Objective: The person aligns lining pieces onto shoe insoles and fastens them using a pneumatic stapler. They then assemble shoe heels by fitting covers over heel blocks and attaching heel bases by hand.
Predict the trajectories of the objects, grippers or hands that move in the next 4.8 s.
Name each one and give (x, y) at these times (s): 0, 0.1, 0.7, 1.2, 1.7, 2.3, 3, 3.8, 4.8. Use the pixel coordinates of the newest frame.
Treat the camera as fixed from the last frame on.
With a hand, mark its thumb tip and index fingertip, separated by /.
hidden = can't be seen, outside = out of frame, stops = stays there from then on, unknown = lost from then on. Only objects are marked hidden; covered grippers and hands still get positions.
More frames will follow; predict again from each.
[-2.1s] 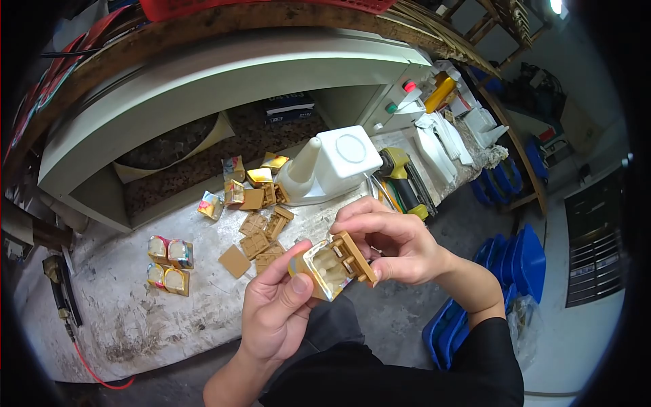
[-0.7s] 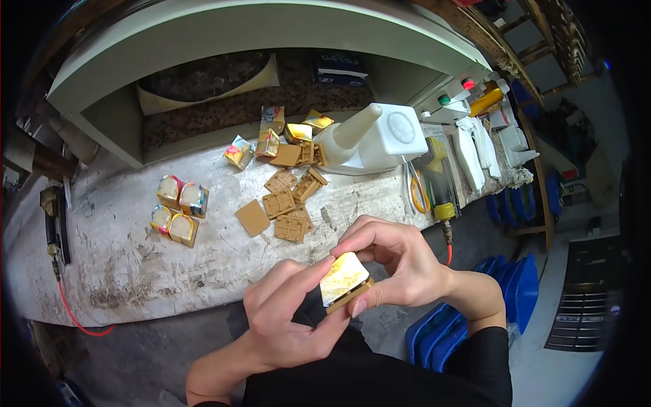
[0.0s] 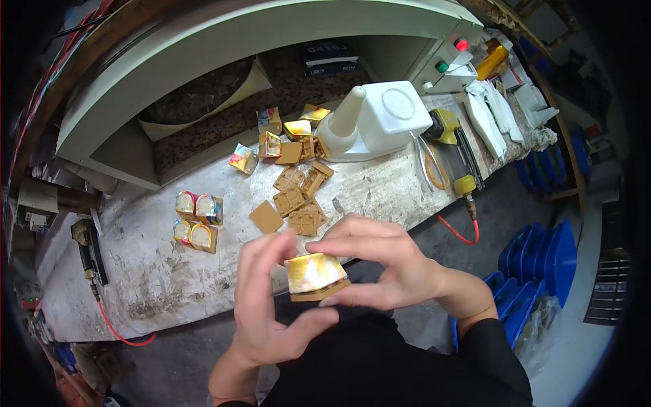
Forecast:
iridescent gold heel block: (314, 273) (317, 280) (320, 276) (374, 222) (393, 206) (403, 204) (401, 204) (191, 236) (180, 218)
tan heel base: (320, 292) (320, 301) (329, 295) (386, 215) (404, 200) (414, 199) (412, 199) hidden hidden
tan heel base: (316, 178) (316, 178) (316, 178) (316, 178) (316, 178) (316, 178) (316, 178) (316, 178) (386, 194)
metal pliers: (427, 158) (427, 158) (427, 158) (427, 158) (422, 146) (555, 213) (498, 191) (438, 158) (438, 158)
yellow and black pneumatic stapler: (453, 148) (453, 148) (453, 148) (452, 145) (457, 130) stops
left hand: (322, 295)/(283, 236) (332, 308)/(301, 251) (336, 302)/(313, 254) (389, 235)/(372, 206) (396, 214)/(384, 184) (402, 212)/(397, 187) (401, 214)/(399, 197) (201, 241)/(169, 227) (236, 189)/(234, 159)
right hand: (336, 297)/(310, 244) (327, 303)/(305, 254) (335, 295)/(319, 254) (449, 173)/(459, 154) (415, 163)/(426, 144) (488, 250)/(531, 200) (441, 231)/(462, 185) (372, 215)/(372, 186) (385, 208)/(388, 190)

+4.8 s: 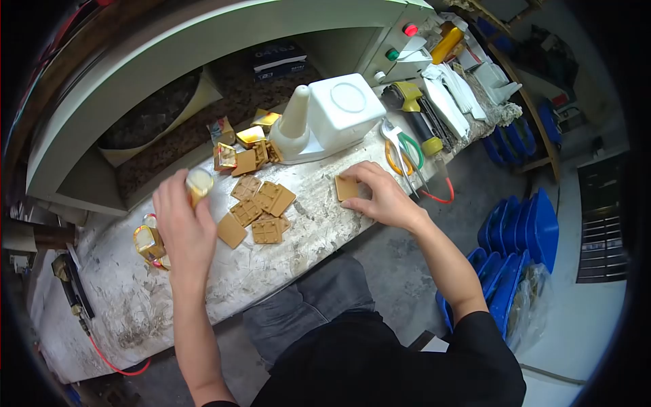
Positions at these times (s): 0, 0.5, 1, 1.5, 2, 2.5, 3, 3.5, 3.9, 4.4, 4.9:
iridescent gold heel block: (199, 184) (270, 243) (278, 249) (264, 257) (274, 241) (325, 223) (293, 230) (292, 227) (285, 225) (308, 266) (290, 262)
tan heel base: (347, 187) (364, 190) (371, 179) (351, 95) (370, 94) (349, 211) (318, 236) (316, 232) (301, 244) (319, 284) (302, 278)
left hand: (195, 203)/(188, 173) (275, 254)/(255, 225) (279, 263)/(266, 233) (262, 271)/(253, 239) (263, 248)/(266, 215) (303, 231)/(313, 194) (290, 247)/(283, 227) (287, 244)/(284, 225) (307, 253)/(266, 214) (314, 288)/(288, 242) (302, 289)/(278, 251)
right hand: (346, 201)/(347, 183) (369, 214)/(378, 176) (376, 195)/(371, 163) (353, 113)/(352, 86) (366, 115)/(357, 89) (371, 247)/(332, 184) (324, 265)/(312, 205) (325, 256)/(309, 199) (329, 254)/(313, 212) (331, 300)/(295, 243) (311, 291)/(281, 236)

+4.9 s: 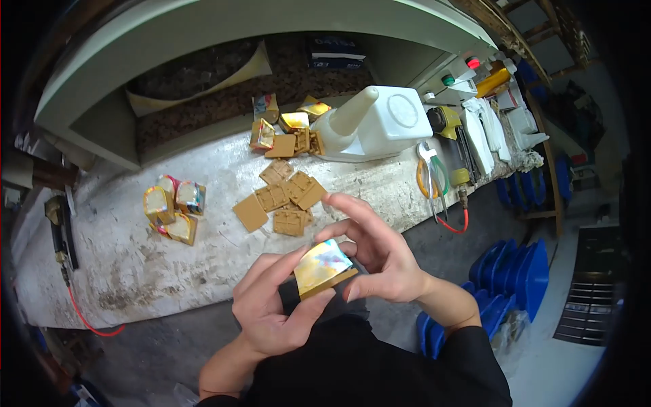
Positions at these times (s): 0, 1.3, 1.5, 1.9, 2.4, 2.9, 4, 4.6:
iridescent gold heel block: (321, 266) (270, 276) (195, 220) (183, 203) (162, 203) stops
tan heel base: (330, 284) (290, 286) (209, 216) hidden hidden hidden hidden hidden
iridescent gold and pink heel block: (262, 134) (262, 134) (262, 134) (262, 134) (262, 134) (264, 151) (220, 244) (212, 245)
bunch of tan heel bases: (288, 195) (288, 195) (288, 195) (288, 195) (288, 195) (288, 195) (278, 204) (304, 213)
left hand: (323, 294)/(313, 252) (291, 301)/(279, 257) (211, 243)/(177, 210) (197, 207)/(173, 181) (164, 210)/(139, 192) (261, 163)/(267, 132) (236, 240)/(221, 212) (273, 236)/(273, 204)
right hand: (338, 299)/(321, 238) (300, 287)/(281, 261) (319, 218)/(316, 194) (315, 213)/(326, 180) (370, 207)/(384, 180) (374, 228)/(384, 202) (273, 237)/(265, 196) (298, 242)/(294, 209)

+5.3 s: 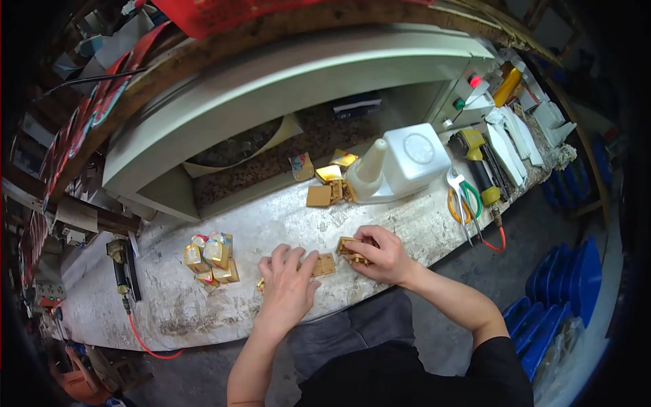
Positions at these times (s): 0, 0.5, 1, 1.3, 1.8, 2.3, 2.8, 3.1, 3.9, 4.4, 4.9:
iridescent gold and pink heel block: (261, 285) (261, 285) (261, 285) (261, 285) (280, 282) (328, 288) (320, 280) (336, 284) (332, 300) (340, 302) (381, 278)
tan heel base: (323, 266) (326, 267) (343, 262) (379, 241) (390, 244) (400, 253) (414, 242) (416, 244) (419, 148) (420, 148) (413, 268)
left hand: (315, 282)/(316, 256) (318, 281)/(322, 263) (337, 284)/(330, 259) (351, 275)/(339, 247) (294, 294)/(278, 267) (337, 294)/(330, 275) (313, 278)/(327, 259) (352, 294)/(343, 264) (333, 310)/(331, 282) (321, 303)/(328, 273) (361, 284)/(371, 247)

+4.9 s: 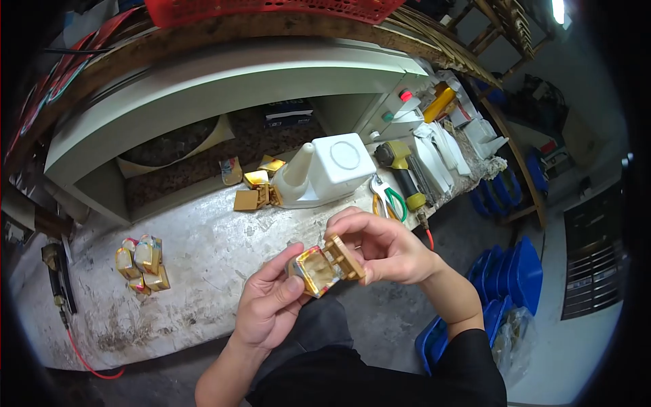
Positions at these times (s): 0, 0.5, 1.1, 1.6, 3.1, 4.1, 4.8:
iridescent gold and pink heel block: (314, 271) (293, 275) (301, 309) (296, 312) (273, 326) (153, 294) (158, 298)
tan heel base: (345, 258) (314, 282) (311, 324) (304, 325) (289, 325) (156, 304) hidden
tan heel base: (272, 276) (272, 276) (272, 276) (272, 276) (272, 276) (288, 250) (302, 251)
left hand: (294, 279)/(301, 244) (300, 295)/(289, 258) (309, 332)/(289, 293) (301, 328)/(286, 297) (289, 344)/(270, 309) (166, 299)/(140, 291) (248, 192)/(254, 173)
right hand: (365, 284)/(330, 226) (320, 302)/(310, 258) (321, 337)/(290, 291) (312, 340)/(286, 295) (301, 322)/(260, 312) (286, 266)/(281, 244) (307, 264)/(303, 236)

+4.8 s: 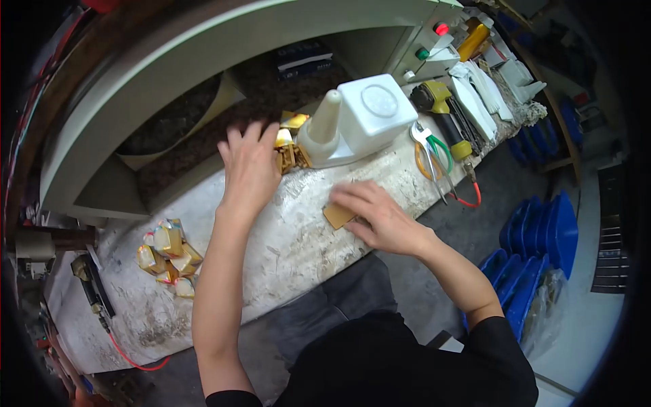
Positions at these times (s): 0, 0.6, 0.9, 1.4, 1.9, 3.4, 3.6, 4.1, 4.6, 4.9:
iridescent gold and blue heel block: (282, 137) (277, 255) (278, 264) (276, 271) (288, 271) (318, 259) (330, 284) (304, 286) (281, 332) (279, 312)
tan heel base: (339, 214) (355, 218) (356, 213) (380, 100) (375, 99) (334, 272) (343, 300) (317, 299) (290, 345) (288, 327)
left hand: (269, 154)/(272, 132) (264, 265)/(270, 227) (271, 270)/(275, 239) (269, 279)/(268, 245) (286, 279)/(283, 246) (339, 281)/(312, 246) (341, 305)/(312, 268) (328, 309)/(289, 270) (296, 353)/(263, 303) (281, 333)/(261, 294)
right hand: (346, 228)/(338, 196) (364, 234)/(344, 204) (366, 230)/(352, 196) (388, 113)/(373, 85) (394, 106)/(369, 84) (359, 280)/(342, 245) (352, 312)/(323, 249) (330, 320)/(300, 257) (301, 352)/(275, 312) (301, 335)/(275, 304)

